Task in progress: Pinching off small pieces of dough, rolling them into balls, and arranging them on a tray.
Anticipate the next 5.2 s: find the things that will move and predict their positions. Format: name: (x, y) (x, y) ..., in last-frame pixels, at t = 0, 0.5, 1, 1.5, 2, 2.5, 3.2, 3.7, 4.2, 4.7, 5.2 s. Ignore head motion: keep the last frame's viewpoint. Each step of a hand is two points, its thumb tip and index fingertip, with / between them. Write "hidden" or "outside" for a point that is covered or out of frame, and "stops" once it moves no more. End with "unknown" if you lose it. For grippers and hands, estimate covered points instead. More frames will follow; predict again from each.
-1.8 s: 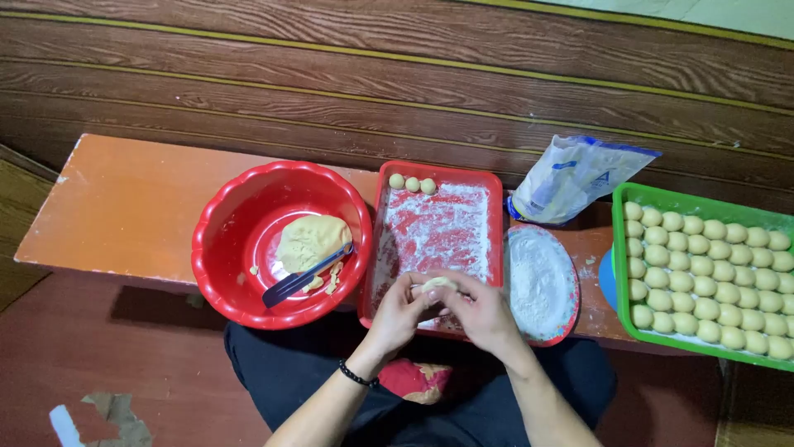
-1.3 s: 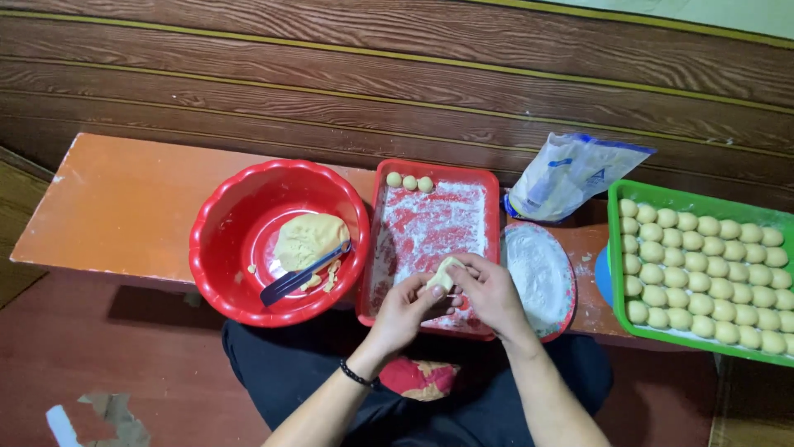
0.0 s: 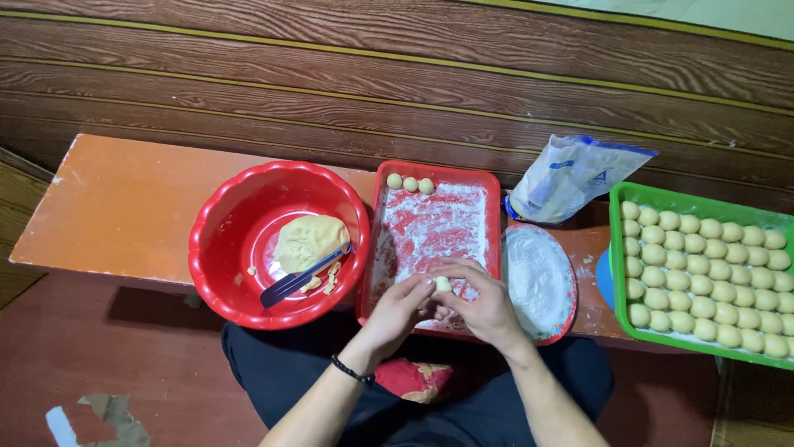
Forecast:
small piece of pale yellow dough: (442, 284) (445, 283) (446, 279) (447, 283) (454, 277) (450, 273) (436, 283) (443, 270) (444, 271) (428, 265) (441, 280)
left hand: (432, 280)/(444, 282) (439, 280)/(449, 298) (450, 284)/(458, 300) (456, 287)/(461, 299) (451, 290)/(460, 301) (449, 289)/(460, 293) (438, 289)/(436, 278) (443, 278)/(449, 276) (447, 286)/(450, 282) (435, 272)/(446, 267) (442, 286)/(425, 274)
right hand: (431, 295)/(433, 274) (441, 291)/(433, 266) (446, 275)/(436, 257) (445, 289)/(432, 262) (446, 272)/(440, 255) (446, 272)/(440, 260) (439, 290)/(436, 270) (446, 267)/(440, 261) (452, 262)/(445, 251) (445, 293)/(431, 263) (442, 290)/(443, 267)

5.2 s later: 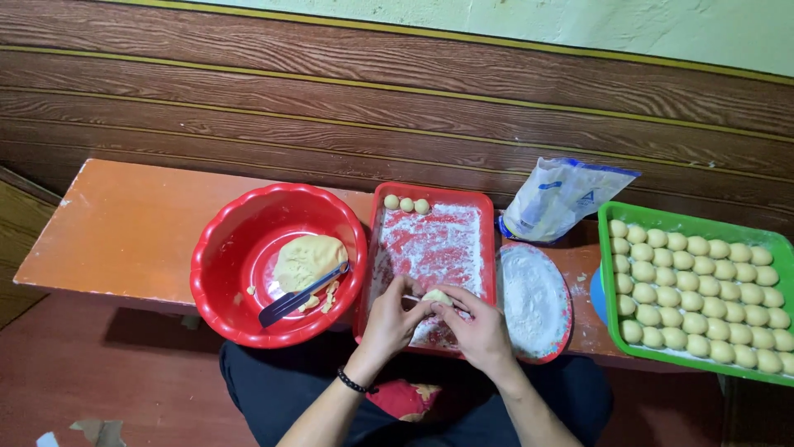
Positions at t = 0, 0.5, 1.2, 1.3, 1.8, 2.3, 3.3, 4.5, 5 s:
small piece of pale yellow dough: (435, 298) (452, 284) (434, 298) (435, 297) (438, 295) (437, 291) (438, 299) (437, 295) (446, 294)
left hand: (436, 304)/(420, 292) (396, 273)/(401, 300) (432, 303)/(433, 298) (436, 305)/(437, 298) (439, 304)/(446, 307) (442, 296)/(445, 300) (431, 296)/(443, 307) (437, 301)/(443, 302) (446, 312)/(452, 318)
right hand: (437, 308)/(437, 285) (460, 290)/(459, 269) (445, 297)/(438, 282) (446, 298)/(440, 285) (438, 299)/(432, 272) (440, 286)/(429, 279) (431, 301)/(427, 284) (447, 280)/(433, 273) (447, 281)/(442, 270)

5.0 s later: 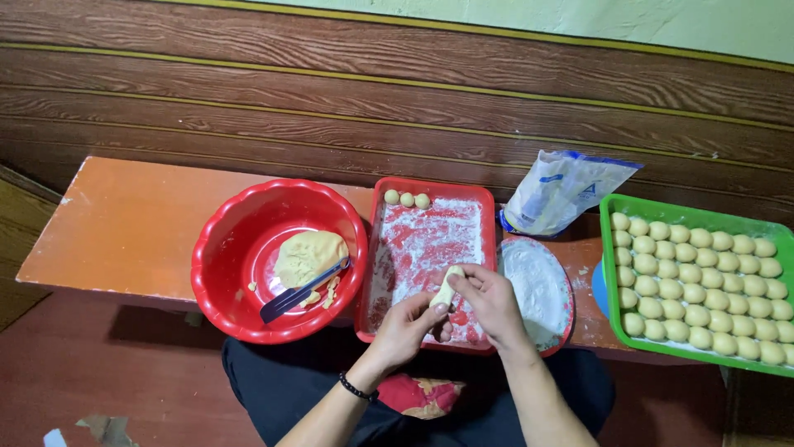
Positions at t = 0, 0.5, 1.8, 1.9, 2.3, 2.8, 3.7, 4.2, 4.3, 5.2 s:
small piece of pale yellow dough: (447, 288) hidden (445, 291) (446, 283) (424, 283) (436, 291) (443, 289) (445, 285) (445, 280) (439, 291)
left hand: (447, 306)/(453, 312) (427, 290)/(418, 311) (436, 300)/(443, 297) (435, 293)/(447, 292) (433, 293)/(440, 283) (429, 296)/(437, 286) (438, 297)/(443, 294) (444, 301)/(448, 293) (443, 291)/(450, 284) (438, 297)/(442, 301)
right hand: (447, 274)/(443, 264) (434, 316)/(428, 273) (460, 280)/(453, 271) (461, 274)/(457, 263) (448, 310)/(435, 273) (437, 302)/(437, 282) (450, 284)/(443, 270) (459, 275)/(452, 262) (454, 275)/(453, 259) (437, 290)/(429, 277)

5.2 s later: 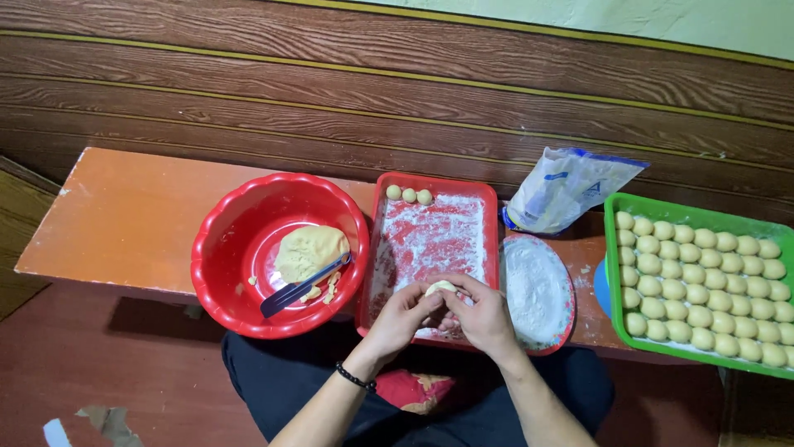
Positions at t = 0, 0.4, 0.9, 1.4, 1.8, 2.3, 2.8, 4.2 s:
right hand: (439, 287)/(431, 273) (442, 291)/(438, 281) (447, 287)/(441, 268) (451, 280)/(448, 262) (435, 307)/(431, 271) (438, 290)/(432, 277) (445, 288)/(424, 273) (455, 282)/(443, 282)

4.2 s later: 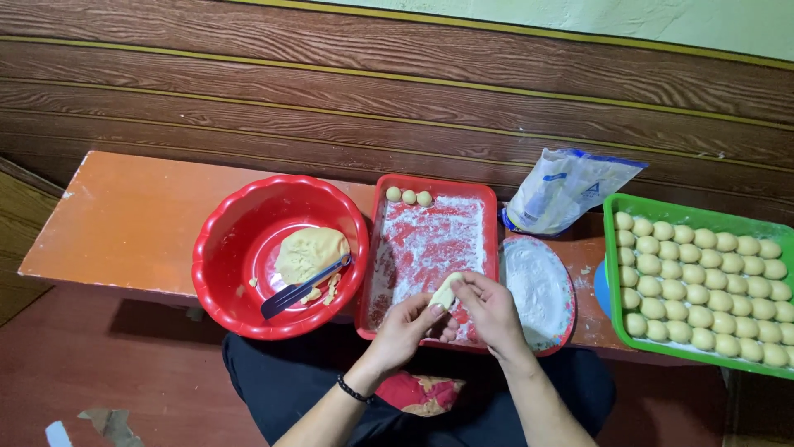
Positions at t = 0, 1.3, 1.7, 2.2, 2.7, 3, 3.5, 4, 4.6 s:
small piece of pale yellow dough: (445, 292) (444, 303) (449, 299) (439, 303) (445, 301) (448, 294) (429, 299) (440, 298) (443, 294)
left hand: (441, 306)/(450, 307) (433, 302)/(449, 305) (433, 301)/(441, 319) (447, 311)/(455, 305) (449, 314)/(462, 320) (453, 309)/(460, 308) (438, 304)/(449, 287) (431, 295)/(441, 305) (442, 307)/(448, 310)
right hand: (454, 283)/(442, 283) (437, 307)/(438, 303) (441, 305)/(433, 291) (448, 298)/(438, 291) (452, 299)/(441, 289) (457, 283)/(451, 268) (440, 307)/(446, 264) (437, 308)/(433, 287) (446, 283)/(436, 276)

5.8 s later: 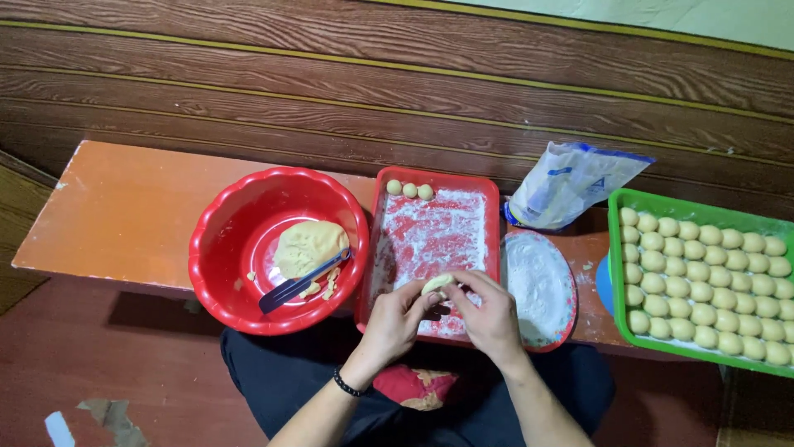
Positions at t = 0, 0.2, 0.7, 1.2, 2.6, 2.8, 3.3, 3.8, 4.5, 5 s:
small piece of pale yellow dough: (437, 284) (436, 279) (421, 284) (409, 300) hidden hidden hidden (423, 323) hidden hidden
left hand: (435, 296)/(441, 286) (439, 285)/(453, 282) (422, 285)/(434, 278) (409, 266)/(428, 280) (409, 289)/(466, 279) (427, 302)/(450, 297) (443, 320)/(456, 309) (422, 332)/(434, 301) (428, 303)/(448, 294) (442, 305)/(458, 305)
right hand: (448, 288)/(446, 273) (447, 283)/(444, 263) (470, 291)/(466, 263) (461, 298)/(459, 264) (393, 372)/(399, 287) (432, 340)/(431, 261) (432, 317)/(440, 242) (410, 331)/(419, 266) (418, 339)/(436, 261) (427, 304)/(441, 239)

